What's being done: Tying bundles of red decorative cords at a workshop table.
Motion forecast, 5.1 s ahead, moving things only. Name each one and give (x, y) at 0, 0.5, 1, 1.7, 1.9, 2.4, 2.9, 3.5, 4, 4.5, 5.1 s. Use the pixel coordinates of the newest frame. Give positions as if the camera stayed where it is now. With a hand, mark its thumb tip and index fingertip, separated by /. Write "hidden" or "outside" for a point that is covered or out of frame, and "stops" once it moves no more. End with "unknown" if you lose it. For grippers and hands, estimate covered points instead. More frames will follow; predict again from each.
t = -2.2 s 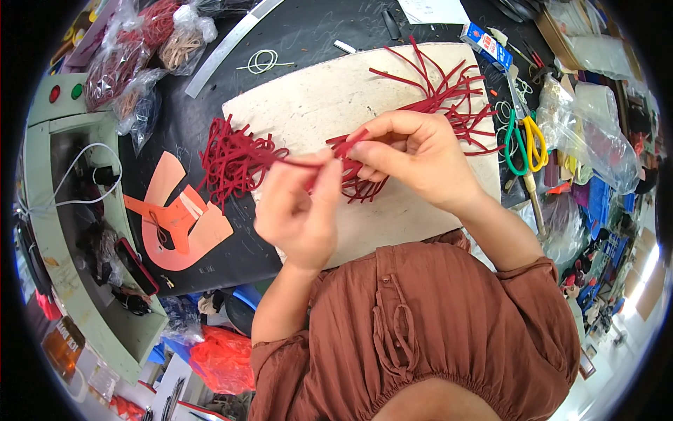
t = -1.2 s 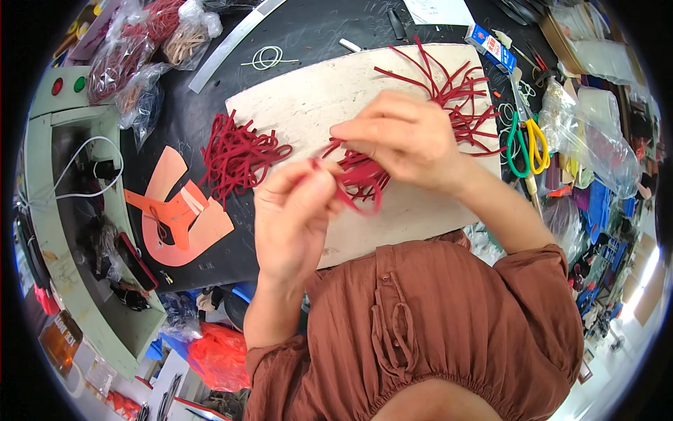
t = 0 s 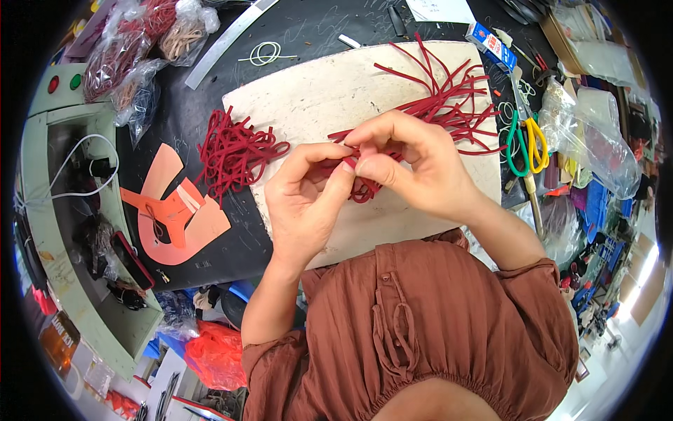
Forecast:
red cord: (351, 161) (363, 169) (355, 147) (352, 154) (351, 150) (351, 150) (352, 155) (350, 157) (347, 160) (357, 150) (361, 154)
left hand: (350, 171)/(349, 154) (353, 182)/(346, 174) (333, 165)/(336, 152) (338, 164)/(337, 140) (340, 168)/(334, 141) (334, 168)/(331, 139) (342, 161)/(341, 148) (329, 161)/(338, 151) (313, 153)/(322, 153) (315, 138)/(321, 126) (353, 169)/(345, 140)
right hand: (364, 161)/(354, 146) (380, 166)/(374, 160) (375, 147)/(364, 151) (370, 156)/(363, 154) (371, 149)/(364, 147) (371, 145)/(364, 151) (376, 140)/(368, 142) (367, 161)/(365, 158) (365, 166)/(369, 165) (380, 143)/(368, 142) (376, 155)/(366, 149)

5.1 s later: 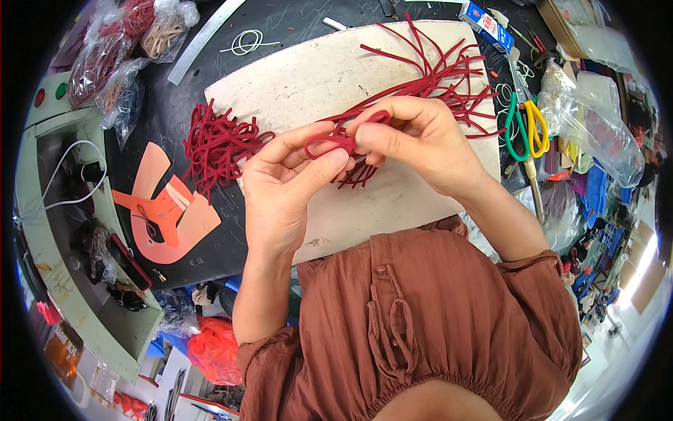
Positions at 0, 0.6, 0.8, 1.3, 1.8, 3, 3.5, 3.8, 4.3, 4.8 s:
red cord: (346, 141) (340, 161) (340, 167) (343, 162) (349, 154) hidden hidden hidden hidden hidden
red cord: hidden hidden hidden hidden hidden hidden (352, 102) (329, 105) (303, 115) (301, 98)
left hand: (338, 158)/(329, 127) (340, 181)/(334, 144) (339, 188)/(336, 150) (341, 186)/(337, 151) (321, 154)/(335, 145) (309, 123)/(313, 108) (317, 117)/(322, 98) (294, 118)/(301, 101) (290, 123)/(282, 109) (306, 111)/(294, 98)
right hand: (362, 142)/(351, 135) (353, 162)/(348, 158) (355, 170)/(350, 165) (357, 157)/(349, 159) (369, 136)/(366, 140) (386, 99)/(389, 96) (383, 95)/(379, 99) (390, 113)/(372, 104) (388, 129)/(370, 109) (333, 119)/(326, 102)

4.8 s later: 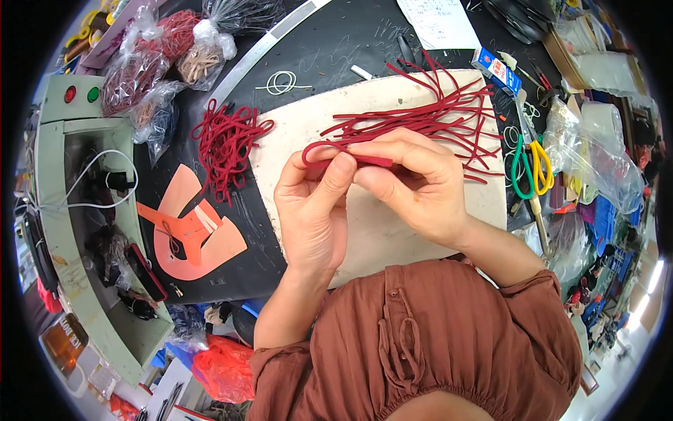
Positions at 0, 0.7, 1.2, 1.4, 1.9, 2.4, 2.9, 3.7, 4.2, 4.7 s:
red cord: (339, 151) (388, 203) (364, 162) (367, 161) (384, 225) (355, 168) (369, 183) (372, 184) (366, 180) (363, 180)
left hand: (343, 162)/(332, 149) (365, 214)/(377, 214) (350, 186)/(337, 162) (354, 190)/(349, 163) (379, 221)/(383, 212) (332, 165)/(342, 153) (372, 191)/(374, 177) (367, 205)/(358, 193) (351, 187)/(348, 172) (355, 195)/(348, 169)
right hand: (365, 170)/(359, 156) (408, 178)/(389, 163) (376, 178)/(382, 164) (378, 170)/(386, 165) (397, 185)/(379, 178) (366, 210)/(357, 195) (378, 172)/(375, 169) (393, 189)/(387, 181) (384, 182)/(379, 177) (381, 177)/(374, 173)

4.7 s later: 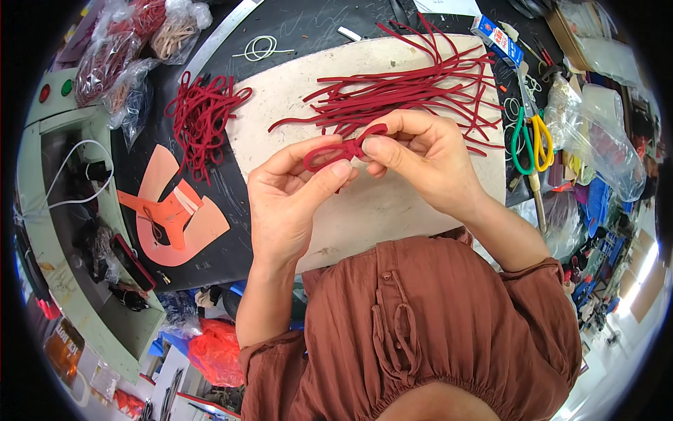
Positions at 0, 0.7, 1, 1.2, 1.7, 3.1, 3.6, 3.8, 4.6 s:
red cord: (351, 148) (351, 147) (352, 147) (356, 157) (357, 146) (382, 246) hidden hidden hidden
red cord: hidden hidden hidden hidden hidden hidden hidden (329, 117) (313, 142)
left hand: (343, 166)/(334, 137) (339, 151)/(338, 137) (336, 152)/(336, 138) (339, 157)/(345, 145) (330, 137)/(339, 136) (378, 246)/(378, 251) (219, 125)/(212, 110) (296, 132)/(298, 114) (292, 157)/(302, 145)
right hand: (373, 145)/(364, 141) (374, 140)/(363, 133) (368, 155)/(364, 146) (372, 155)/(369, 143) (379, 162)/(377, 156) (387, 233)/(392, 233) (360, 109)/(361, 103) (363, 111)/(363, 106) (384, 146)/(369, 127)

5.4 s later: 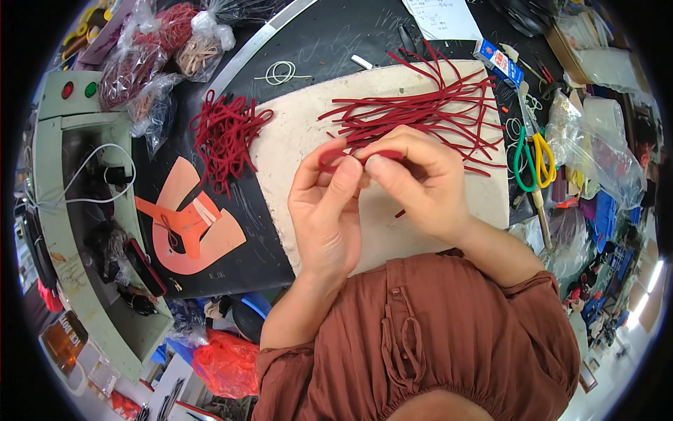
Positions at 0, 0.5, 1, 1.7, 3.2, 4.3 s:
red cord: (352, 155) (364, 180) (363, 168) (378, 220) (379, 192) (377, 188)
left hand: (348, 167)/(342, 146) (356, 192)/(352, 178) (353, 191)/(341, 169) (377, 226)/(383, 213) (369, 194)/(367, 178) (368, 194)/(358, 185)
right hand: (374, 170)/(363, 157) (388, 174)/(382, 168) (384, 182)/(384, 170) (387, 163)/(370, 162) (389, 177)/(380, 170) (393, 188)/(389, 179)

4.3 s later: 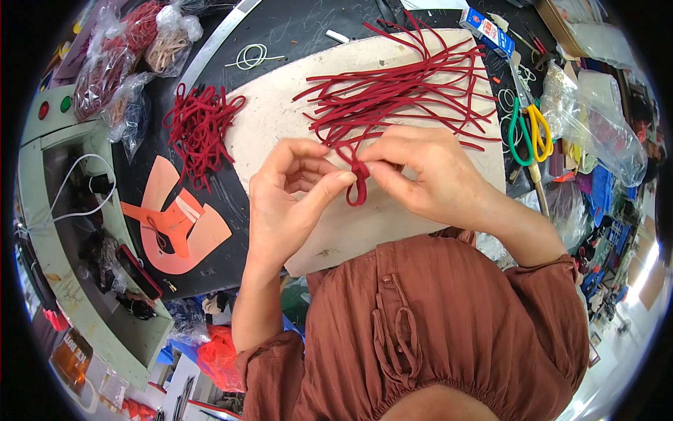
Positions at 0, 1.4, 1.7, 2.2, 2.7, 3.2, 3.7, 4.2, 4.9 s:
red cord: (360, 169) (341, 150) (342, 151) (343, 150) (346, 156) (340, 153) (329, 160) (357, 144) (364, 180)
left hand: (351, 177)/(339, 167) (325, 169)/(324, 140) (327, 159)/(328, 140) (330, 159)/(327, 144) (327, 159)/(336, 148) (312, 152)/(320, 142) (292, 143)/(304, 140) (338, 155)/(339, 138) (357, 193)/(359, 179)
right hand: (377, 169)/(372, 160) (361, 144)/(351, 144) (360, 150)/(351, 149) (362, 146)/(358, 140) (359, 157)/(358, 145) (362, 166)/(361, 161) (362, 174)/(365, 175) (375, 127)/(370, 135) (378, 168)/(377, 177)

